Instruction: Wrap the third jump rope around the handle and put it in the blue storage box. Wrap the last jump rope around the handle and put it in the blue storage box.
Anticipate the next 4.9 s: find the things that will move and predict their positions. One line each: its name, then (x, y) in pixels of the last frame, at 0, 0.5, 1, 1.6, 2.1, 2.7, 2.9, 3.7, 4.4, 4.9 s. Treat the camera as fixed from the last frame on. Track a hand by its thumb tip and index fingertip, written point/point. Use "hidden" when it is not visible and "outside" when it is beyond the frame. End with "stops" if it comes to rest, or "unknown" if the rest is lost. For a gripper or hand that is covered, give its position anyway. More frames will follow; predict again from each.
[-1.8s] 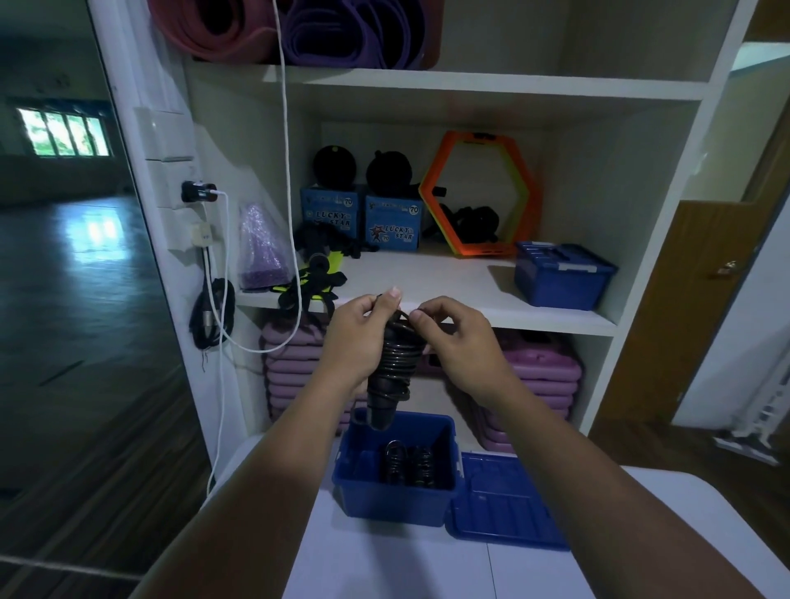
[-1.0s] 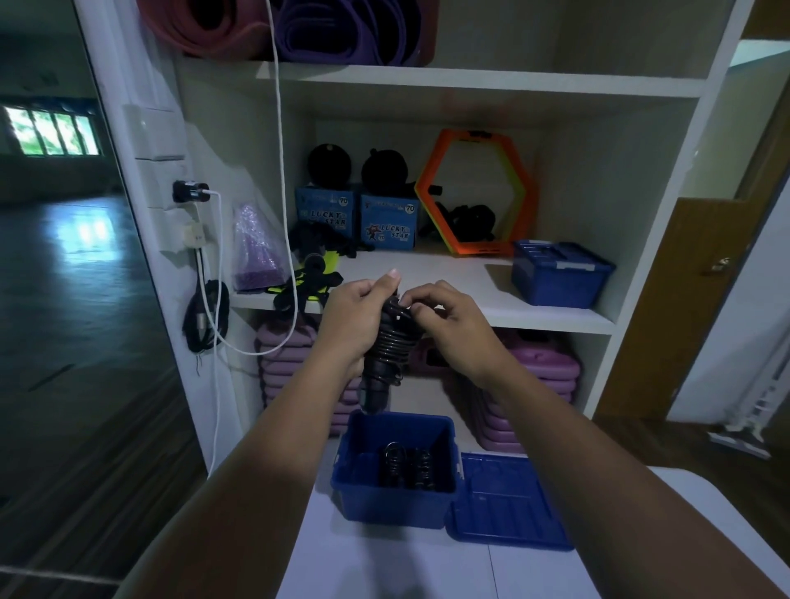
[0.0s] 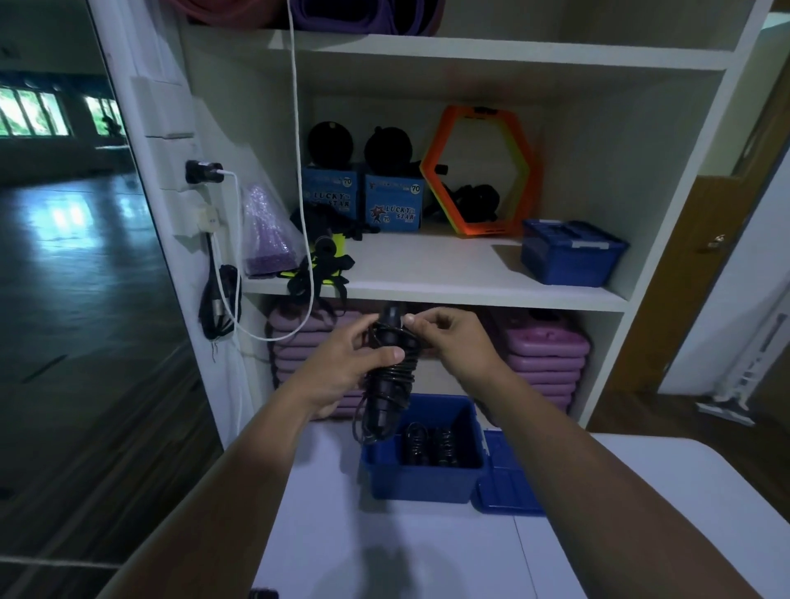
black jump rope: (389, 373) (393, 399) (410, 387) (399, 444) (398, 445) (400, 450) (398, 448) (390, 441) stops
black jump rope with green-striped handles: hidden (252, 573) (252, 573) (252, 573) (252, 573) (252, 573) (252, 573) (252, 573) outside outside
left hand: (403, 353)/(405, 323) (400, 368)/(406, 341) (422, 376)/(419, 383) (404, 427)/(365, 412) (393, 434)/(381, 421) (394, 450)/(386, 443) (399, 439)/(391, 438) (276, 569)/(280, 550) outside outside
right hand: (406, 318)/(407, 331) (402, 334)/(408, 355) (452, 344)/(446, 356) (474, 437)/(478, 425) (476, 431)/(477, 423) (477, 431)/(475, 422) (478, 434)/(476, 421) outside outside outside

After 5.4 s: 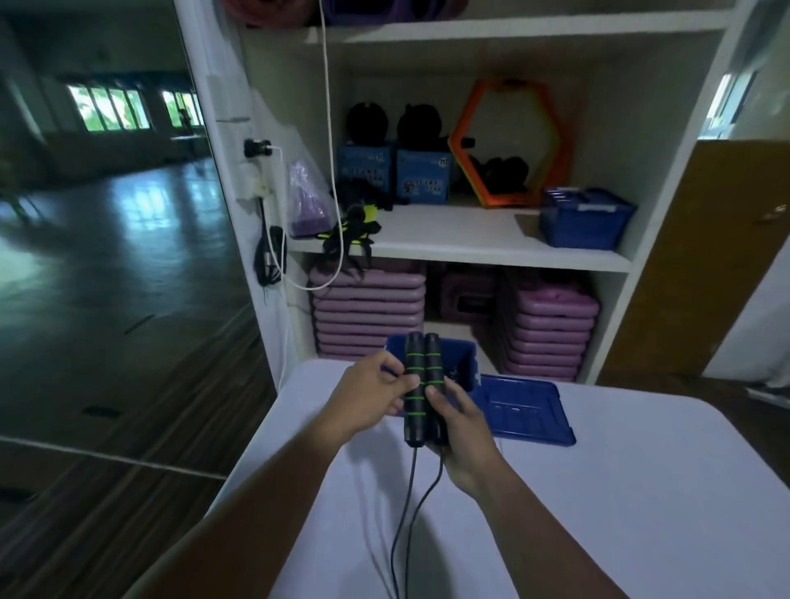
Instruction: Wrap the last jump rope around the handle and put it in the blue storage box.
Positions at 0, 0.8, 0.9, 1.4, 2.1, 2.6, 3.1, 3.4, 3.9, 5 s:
black jump rope with green-striped handles: (423, 390) (434, 365) (423, 340) (408, 309) (391, 225) (429, 290) (456, 266) (440, 234) (434, 259) (412, 231)
left hand: (417, 377)/(402, 377) (417, 349)/(425, 323) (400, 333)/(403, 309) (388, 331)/(384, 320) (413, 226)/(417, 228) (430, 283)/(416, 276) (423, 266)/(441, 250) (427, 239)/(427, 226) (419, 271)/(434, 236) (405, 245)/(407, 217)
right hand: (425, 390)/(426, 375) (428, 339)/(420, 340) (436, 324)/(422, 344) (434, 302)/(434, 318) (454, 316)/(456, 341) (484, 291)/(484, 298) (483, 269)/(475, 281) (460, 293)/(447, 293) (471, 259)/(463, 263) (462, 265)/(453, 272)

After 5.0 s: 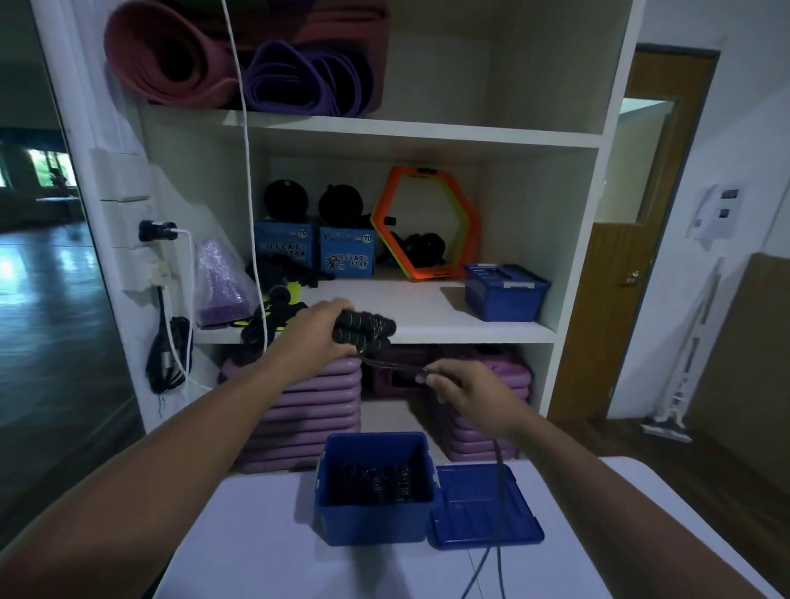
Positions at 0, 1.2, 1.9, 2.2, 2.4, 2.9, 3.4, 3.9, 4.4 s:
black jump rope with green-striped handles: (362, 331) (374, 326) (428, 341) (388, 304) (376, 329) (424, 411) (421, 330) (369, 343) (404, 386)
left hand: (355, 349)/(356, 317) (366, 344)/(359, 306) (406, 347)/(402, 305) (382, 310)/(364, 283) (371, 345)/(363, 311) (406, 423)/(416, 378) (402, 343)/(391, 303) (371, 354)/(360, 322) (381, 383)/(396, 343)
right hand: (430, 376)/(419, 382) (427, 388)/(418, 391) (451, 370)/(438, 379) (409, 403)/(391, 404) (403, 412)/(396, 415) (429, 346)/(428, 345) (435, 375)/(424, 390) (397, 403)/(404, 409) (416, 346)/(411, 357)

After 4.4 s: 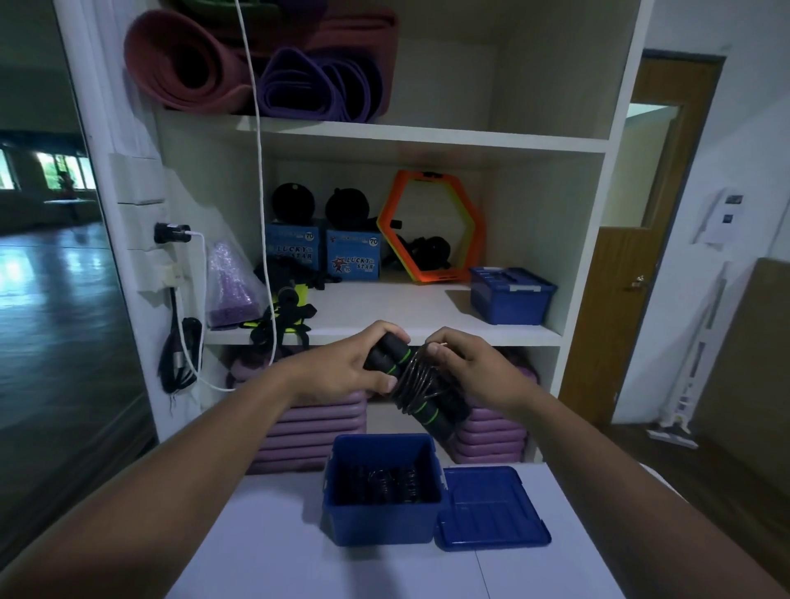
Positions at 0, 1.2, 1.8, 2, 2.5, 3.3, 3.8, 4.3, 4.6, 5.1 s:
black jump rope with green-striped handles: (417, 385) (399, 343) (406, 354) (406, 355) (397, 351) (389, 350) (391, 354) (381, 353) (386, 364) (373, 376)
left hand: (395, 383)/(409, 343) (401, 360)/(404, 302) (411, 358)/(414, 296) (429, 365)/(411, 297) (406, 355)/(408, 295) (392, 353)/(401, 313) (395, 358)/(400, 334) (386, 349)/(389, 318) (390, 370)/(397, 333) (380, 380)/(389, 346)
right hand: (429, 347)/(423, 358) (425, 314)/(427, 323) (418, 302)/(441, 317) (414, 305)/(440, 316) (429, 316)/(422, 335) (425, 307)/(425, 321) (430, 298)/(430, 308) (424, 308)/(419, 315) (424, 308)/(420, 319) (417, 322)/(414, 331)

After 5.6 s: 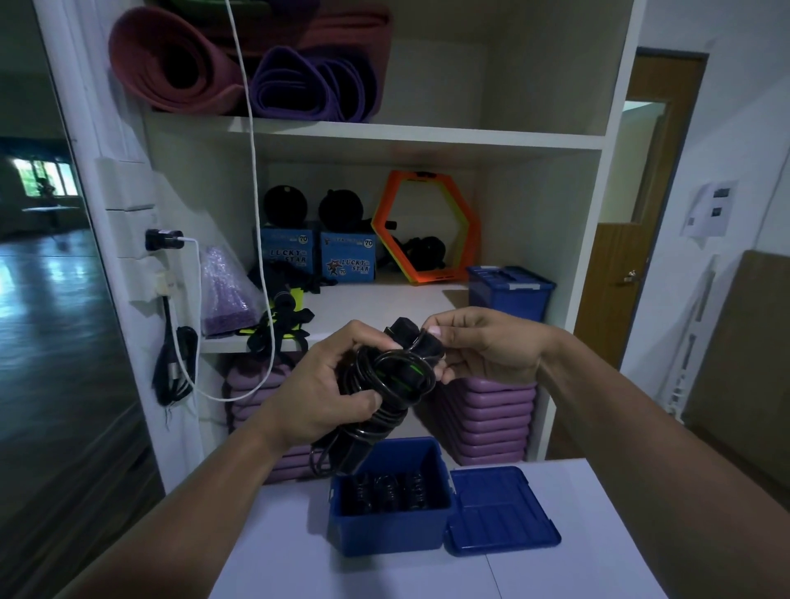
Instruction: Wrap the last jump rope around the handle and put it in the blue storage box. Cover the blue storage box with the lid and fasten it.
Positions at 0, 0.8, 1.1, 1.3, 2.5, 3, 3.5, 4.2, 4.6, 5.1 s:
black jump rope with green-striped handles: (381, 392) (356, 390) (336, 425) (344, 431) (408, 467) (415, 468) (415, 468) (415, 468) (415, 468) hidden
blue storage box lid: (499, 510) (499, 510) (499, 510) (499, 510) (499, 510) (499, 510) (493, 511) (540, 460) (507, 411) (413, 457)
left hand: (389, 387)/(396, 348) (376, 379)/(363, 350) (353, 404)/(350, 401) (355, 417)/(351, 417) (411, 473)/(393, 483) (460, 430)/(452, 429) (472, 499)/(439, 484) (489, 432)/(495, 436) (444, 390)/(453, 393) (354, 456)/(363, 445)
right hand: (429, 333)/(422, 348) (397, 349)/(383, 364) (383, 392)/(364, 397) (393, 408)/(380, 414) (444, 478)/(455, 481) (510, 468)/(509, 482) (542, 504)/(546, 505) (604, 459)/(595, 475) (564, 421)/(551, 424) (474, 459)/(468, 452)

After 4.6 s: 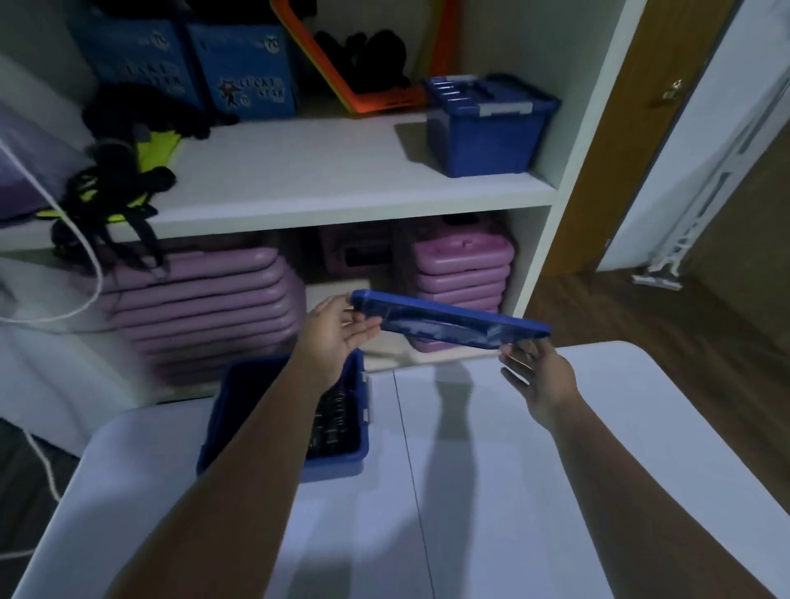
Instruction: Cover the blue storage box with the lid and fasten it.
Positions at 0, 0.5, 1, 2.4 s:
blue storage box lid: (449, 321) (315, 389) (298, 408) (304, 411)
left hand: (349, 301)/(364, 304) (208, 406)/(221, 391) (205, 424)/(206, 426) (216, 421)/(213, 420)
right hand: (530, 336)/(510, 340) (392, 393)/(385, 383) (361, 405)/(361, 388) (357, 404)/(368, 400)

